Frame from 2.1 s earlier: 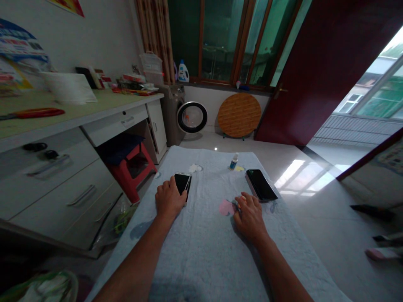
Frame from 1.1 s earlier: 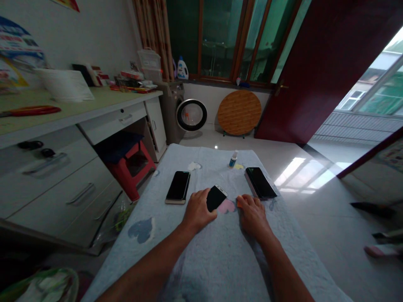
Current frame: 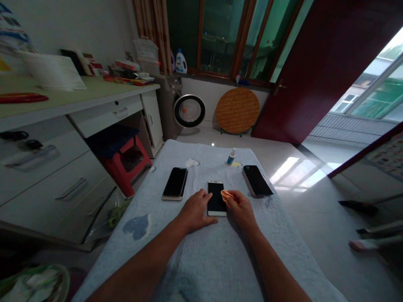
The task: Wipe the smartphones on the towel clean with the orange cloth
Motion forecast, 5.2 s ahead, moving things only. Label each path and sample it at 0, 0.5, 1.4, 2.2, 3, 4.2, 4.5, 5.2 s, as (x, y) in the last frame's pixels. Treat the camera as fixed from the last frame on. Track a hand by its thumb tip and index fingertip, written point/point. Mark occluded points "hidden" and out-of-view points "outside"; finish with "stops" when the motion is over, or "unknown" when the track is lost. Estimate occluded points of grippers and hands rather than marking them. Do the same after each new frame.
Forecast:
orange cloth: (225, 195) (221, 199) (219, 200) (206, 180) (205, 181) (216, 178) (224, 183) (228, 210)
left hand: (217, 223)/(215, 196) (216, 218)/(215, 197) (216, 219)/(215, 197) (215, 218)/(215, 198) (215, 217)/(215, 201) (216, 216)/(215, 197) stops
right hand: (226, 196)/(224, 193) (226, 198)/(221, 195) (222, 202)/(217, 206) (207, 182)/(205, 184) (206, 180)/(205, 182) (218, 178)/(218, 180) (226, 183)/(225, 187) (230, 209)/(227, 212)

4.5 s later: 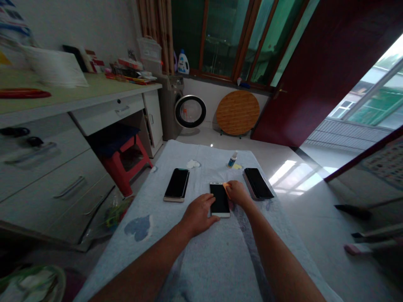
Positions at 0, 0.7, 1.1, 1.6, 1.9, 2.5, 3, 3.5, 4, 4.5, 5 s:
orange cloth: (225, 185) (229, 212) (224, 183) (211, 179) (207, 180) (209, 193) (210, 208) (217, 184) (211, 202) (221, 190) (208, 180)
left hand: (217, 219)/(216, 199) (216, 216)/(216, 198) (216, 217)/(216, 198) (215, 216)/(215, 197) (215, 216)/(215, 198) (216, 215)/(208, 182) (211, 214)/(210, 183) (217, 217)/(213, 185) (216, 215)/(214, 185) (216, 217)/(215, 191) (217, 216)/(217, 196)
right hand: (227, 186)/(226, 189) (232, 212)/(229, 214) (226, 183)/(225, 184) (213, 179)/(212, 180) (210, 179)/(208, 180) (207, 186)/(207, 189) (213, 214)/(207, 218) (221, 184)/(217, 184) (214, 204)/(211, 207) (225, 192)/(221, 193) (210, 179)/(209, 181)

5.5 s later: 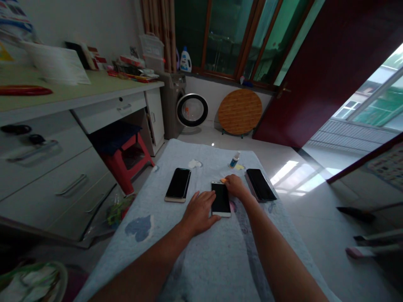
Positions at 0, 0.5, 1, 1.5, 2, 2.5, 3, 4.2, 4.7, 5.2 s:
orange cloth: (224, 180) (229, 200) (231, 211) (224, 180) (211, 180) (211, 193) (212, 209) (217, 210) (212, 209) (223, 184)
left hand: (219, 218)/(218, 196) (219, 217)/(219, 197) (219, 217)/(219, 197) (218, 218)/(218, 196) (218, 218)/(219, 200) (218, 217)/(209, 183) (212, 214)/(213, 185) (219, 217)/(217, 196) stops
right hand: (226, 180)/(226, 182) (231, 200)/(229, 203) (233, 213)/(230, 215) (227, 181)/(226, 183) (213, 180)/(211, 182) (210, 198)/(207, 199) (213, 214)/(211, 218) (218, 215)/(216, 218) (213, 213)/(212, 217) (223, 185)/(221, 186)

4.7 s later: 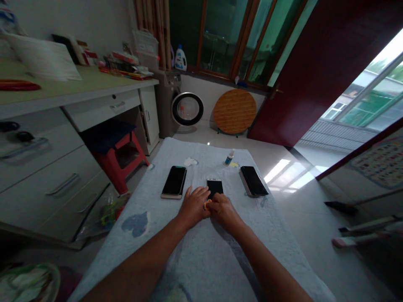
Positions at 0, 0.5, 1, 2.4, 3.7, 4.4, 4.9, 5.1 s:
orange cloth: (207, 204) (218, 181) (204, 179) (226, 208) (207, 183) (210, 190) (212, 177) (217, 181)
right hand: (208, 208)/(208, 212) (219, 181)/(216, 183) (206, 179)/(205, 182) (227, 209)/(225, 208) (208, 184)/(205, 185) (213, 189)/(209, 191) (214, 176)/(212, 177) (219, 181)/(216, 181)

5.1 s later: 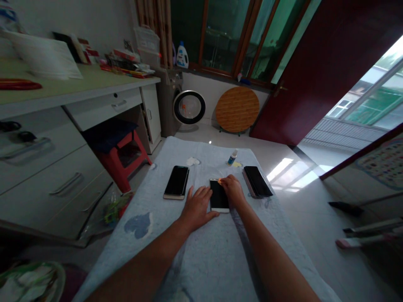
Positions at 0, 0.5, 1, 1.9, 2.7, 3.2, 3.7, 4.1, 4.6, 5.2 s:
orange cloth: (220, 181) (216, 205) (220, 180) (227, 193) (211, 177) (210, 188) (210, 203) (211, 193) (213, 179) (223, 187)
left hand: (219, 213)/(215, 192) (219, 213)/(215, 192) (218, 212)/(215, 192) (219, 213)/(215, 193) (218, 213)/(215, 193) (218, 212)/(208, 181) (210, 209)/(209, 180) (217, 212)/(209, 179) (213, 206)/(217, 195) (212, 204)/(219, 198)
right hand: (223, 182)/(219, 181) (219, 207)/(215, 210) (222, 179)/(219, 180) (228, 195)/(225, 194) (214, 176)/(211, 176) (208, 186)/(207, 189) (213, 213)/(209, 216) (214, 197)/(209, 198) (217, 178)/(212, 179) (227, 189)/(221, 189)

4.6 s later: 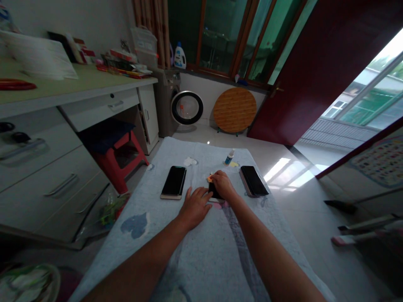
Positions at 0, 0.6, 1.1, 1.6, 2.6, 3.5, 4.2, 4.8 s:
orange cloth: (210, 179) (219, 186) (214, 202) (220, 204) (214, 206) (216, 207) (236, 205) (249, 213)
left hand: (210, 205)/(214, 194) (209, 203)/(216, 198) (213, 205)/(215, 197) (209, 202)/(215, 199) (208, 201)/(215, 199) (210, 203)/(216, 199) (209, 203)/(215, 199) (197, 193)/(210, 184)
right hand: (214, 178)/(209, 179) (223, 188)/(218, 189) (216, 204)/(212, 206) (224, 205)/(219, 207) (220, 206)/(217, 208) (221, 206)/(216, 208) (237, 202)/(237, 205) (215, 197)/(222, 190)

